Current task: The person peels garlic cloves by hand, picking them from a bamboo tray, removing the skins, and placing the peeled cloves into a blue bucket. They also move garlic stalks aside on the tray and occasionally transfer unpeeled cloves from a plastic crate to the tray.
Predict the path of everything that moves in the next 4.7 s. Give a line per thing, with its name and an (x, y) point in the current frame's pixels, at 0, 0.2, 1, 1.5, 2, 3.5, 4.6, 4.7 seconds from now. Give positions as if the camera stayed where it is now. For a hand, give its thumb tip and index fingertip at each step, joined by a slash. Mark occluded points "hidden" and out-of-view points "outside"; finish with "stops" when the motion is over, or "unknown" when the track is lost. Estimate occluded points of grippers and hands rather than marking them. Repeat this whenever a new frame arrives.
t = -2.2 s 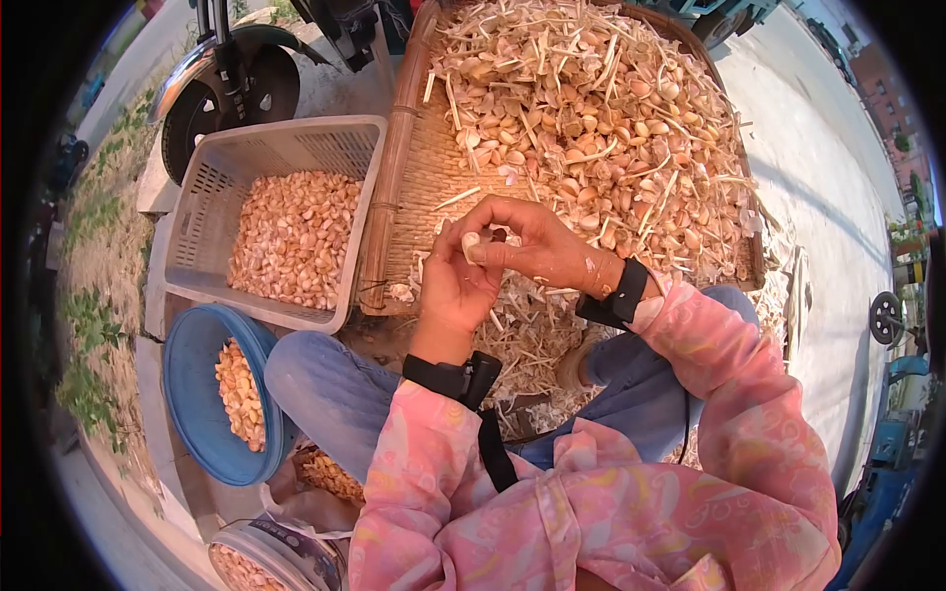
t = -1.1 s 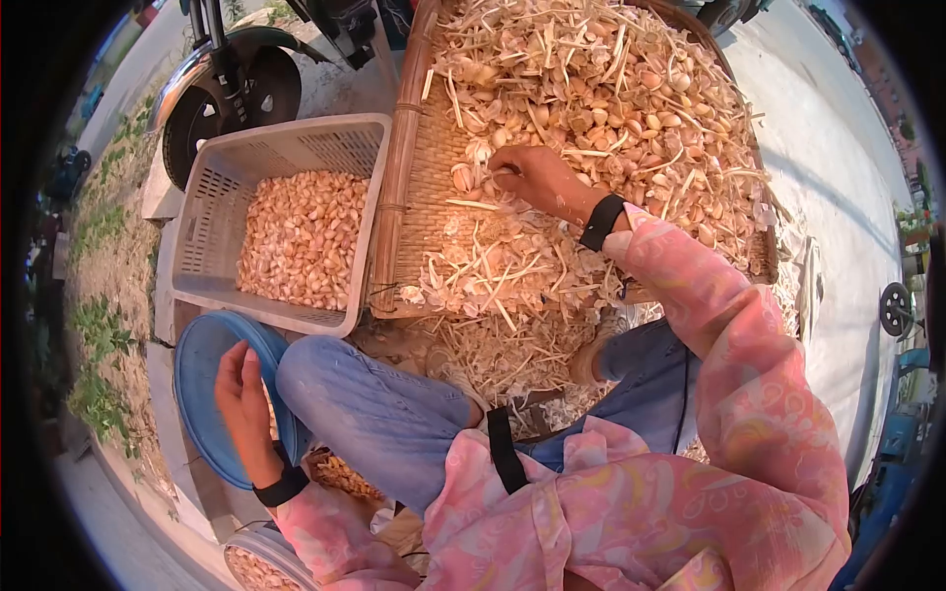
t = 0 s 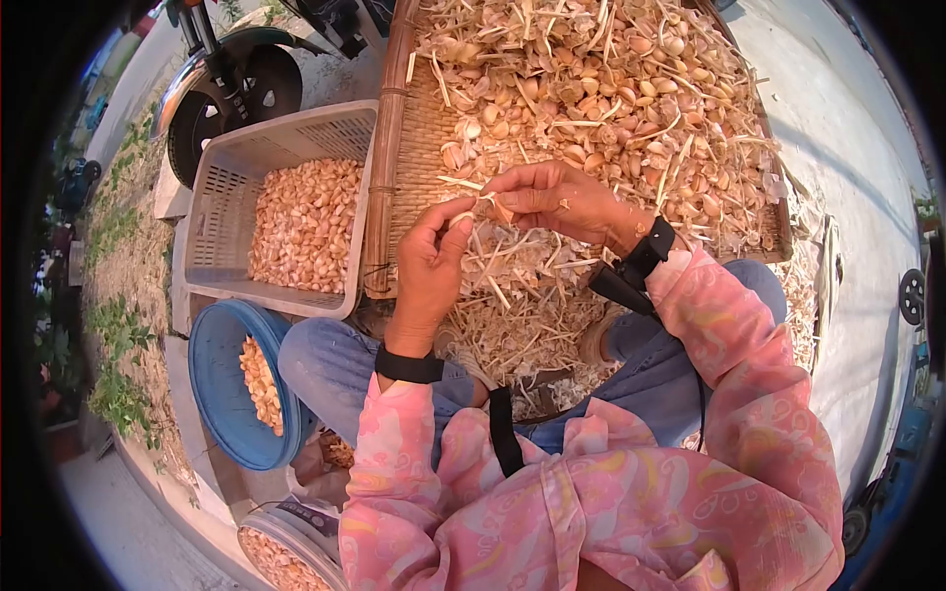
pinkish garlic clove: hidden hidden hidden hidden (482, 213) (272, 207) hidden hidden
garlic clove with papery tip: hidden hidden hidden hidden hidden hidden (526, 373) (501, 377)
pale garlic clove: hidden hidden hidden hidden hidden hidden (505, 182) (495, 198)
left hand: (468, 223)/(467, 203) (448, 232)/(461, 223) (324, 211)/(325, 207) (258, 336)/(254, 333) (458, 212)/(472, 195) (273, 234)/(259, 215) (477, 349)/(557, 313) outside
right hand: (505, 198)/(489, 193) (493, 207)/(476, 196) (507, 240)/(527, 234) (512, 180)/(509, 167) (496, 199)/(483, 194) (490, 190)/(487, 181) (511, 190)/(502, 176) (501, 206)/(493, 191)

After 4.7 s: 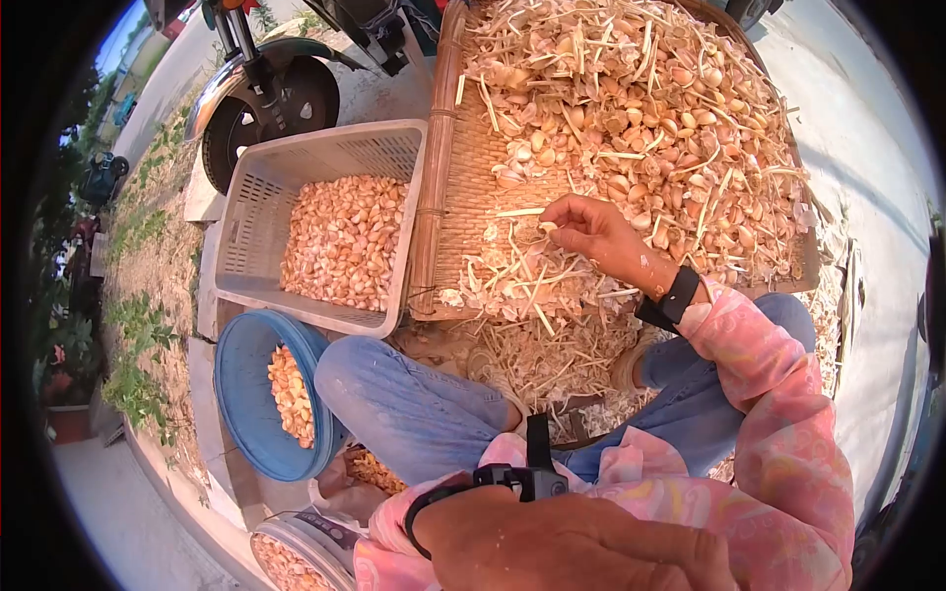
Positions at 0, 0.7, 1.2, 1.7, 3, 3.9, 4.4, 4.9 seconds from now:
garlic clove with papery tip: (604, 411) (435, 429) hidden hidden hidden hidden hidden hidden
pale garlic clove: (547, 228) (542, 198) hidden hidden (523, 277) hidden hidden hidden
cream garlic clove: hidden hidden hidden hidden hidden (543, 221) (532, 265) (518, 317)
left hand: outside (387, 395)/(415, 355) (498, 167)/(502, 156) (515, 178)/(514, 171) (512, 267)/(519, 279) (544, 232)/(538, 214) (523, 269)/(528, 263) outside/(723, 590)
right hand: (554, 236)/(545, 221) (552, 215)/(540, 197) (791, 503)/(805, 485) unknown

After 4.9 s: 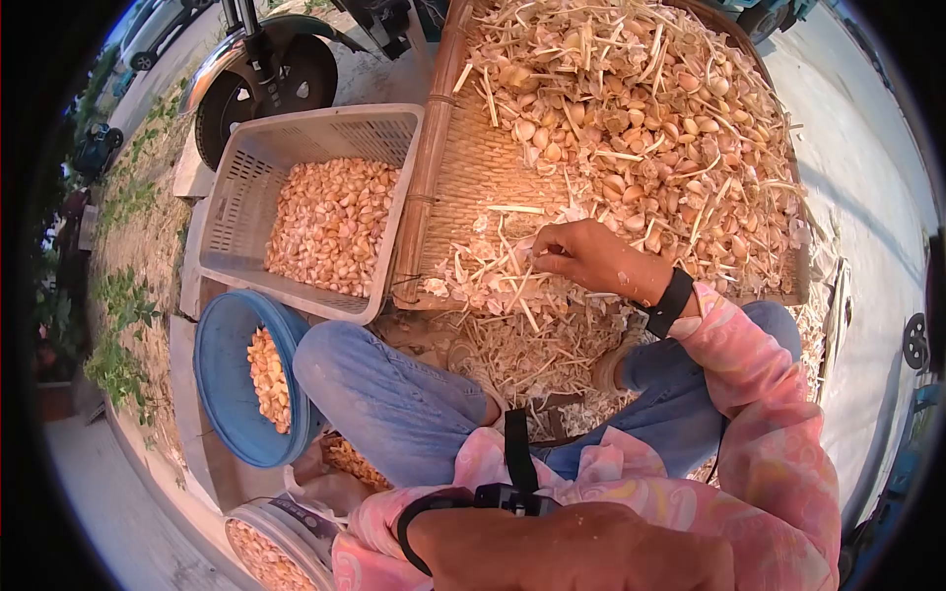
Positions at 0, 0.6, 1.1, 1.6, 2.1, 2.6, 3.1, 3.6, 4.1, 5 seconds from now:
cream garlic clove: (508, 313) (436, 551) (506, 243) (445, 245) (357, 250) (247, 262) (491, 265) hidden hidden hidden
left hand: outside (313, 448)/(334, 366) (488, 238)/(508, 234) outside outside (242, 291)/(249, 256) (490, 273)/(497, 253) outside (410, 564)/(408, 544) (492, 240)/(483, 220)
right hand: (537, 264)/(539, 257) (525, 265)/(519, 254) (521, 230)/(512, 212) (548, 201)/(541, 187) (494, 203)/(487, 189) (504, 214)/(495, 201) (530, 220)/(522, 216) (548, 157)/(552, 151) (551, 202)/(549, 175) (553, 168)/(543, 166)

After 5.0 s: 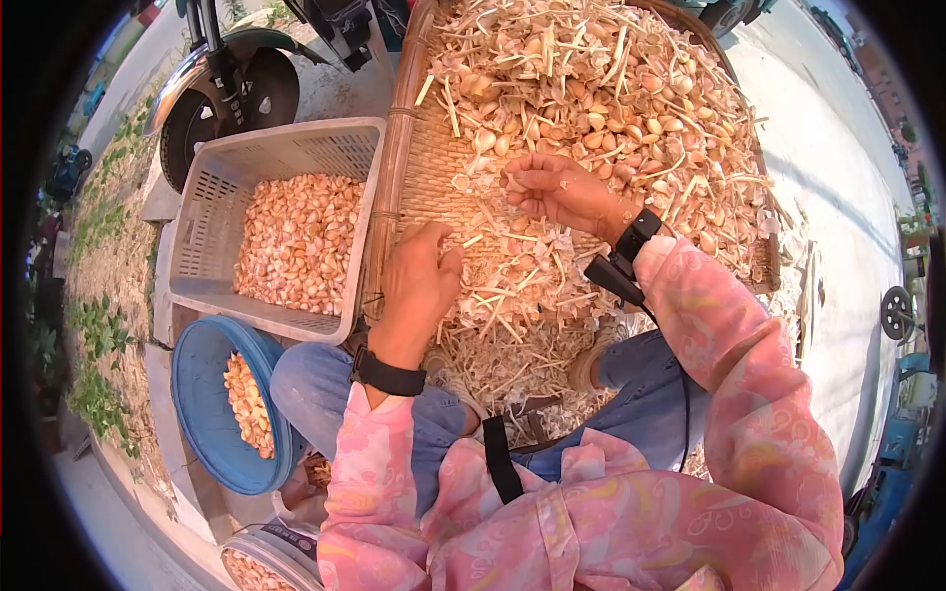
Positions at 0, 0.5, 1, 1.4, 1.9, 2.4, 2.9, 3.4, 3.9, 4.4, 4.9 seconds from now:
small orange garlic clove: (513, 179) (496, 257) (438, 271) hidden hidden hidden hidden hidden hidden hidden hidden
pale garlic clove: hidden hidden (510, 225) (498, 258) (453, 343) (448, 340) (445, 337) hidden hidden hidden hidden
left hand: (460, 253)/(449, 233) (455, 229)/(494, 229) (406, 249)/(448, 235) (374, 246)/(392, 231) (436, 354)/(454, 328) unknown
right hand: (517, 177)/(507, 176) (499, 264)/(481, 237) (523, 225)/(510, 215) (496, 274)/(485, 235) (489, 312)/(468, 286) (482, 336)/(476, 331) (489, 331)/(478, 313) (505, 355)/(505, 344) (508, 337)/(510, 329) (523, 325)/(523, 315) (531, 352)/(530, 341)

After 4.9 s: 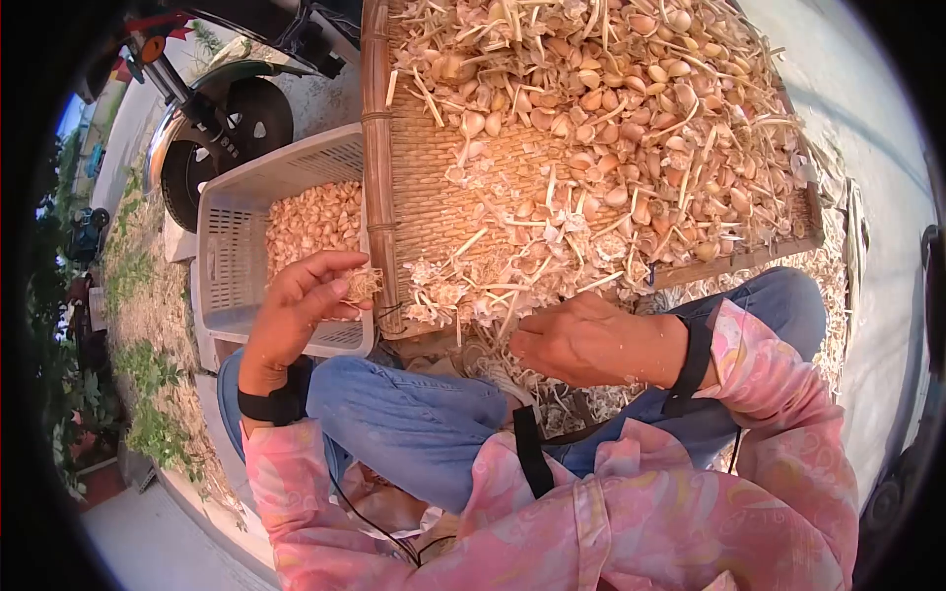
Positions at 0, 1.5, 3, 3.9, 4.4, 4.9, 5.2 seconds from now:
pinkish garlic clove: hidden hidden hidden (494, 200) (481, 221) (464, 251) hidden
left hand: (341, 271)/(355, 249) (391, 210)/(381, 198) (583, 171)/(588, 147) (487, 187)/(493, 170) (414, 214)/(420, 206) (456, 250)/(486, 245) outside
right hand: (542, 359)/(540, 347) (557, 193)/(562, 184) (547, 332)/(557, 322) (533, 180)/(528, 176) (525, 187)/(516, 177) (512, 207)/(510, 211) (548, 274)/(535, 264)

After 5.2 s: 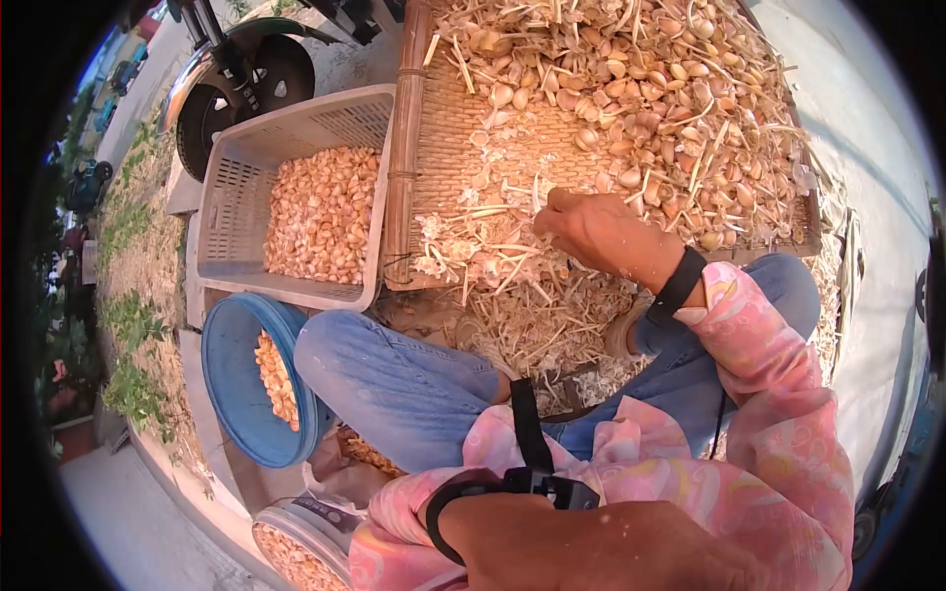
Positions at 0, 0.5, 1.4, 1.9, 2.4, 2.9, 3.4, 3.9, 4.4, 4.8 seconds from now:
yellowish garlic clove: hidden hidden hidden hidden (509, 179) (506, 193) (503, 206) hidden hidden hidden
left hand: outside outside (332, 170)/(330, 159) (547, 137)/(551, 142) (499, 167)/(510, 161) (519, 183)/(521, 183) (484, 194)/(498, 186) unknown
right hand: (563, 235)/(552, 224) (545, 172)/(544, 164) (619, 140)/(611, 131) (550, 164)/(548, 137) (526, 186)/(521, 159) (521, 209)/(518, 185) (538, 175)/(528, 168) (435, 120)/(423, 89) (522, 150)/(511, 140) (474, 144)/(468, 135)

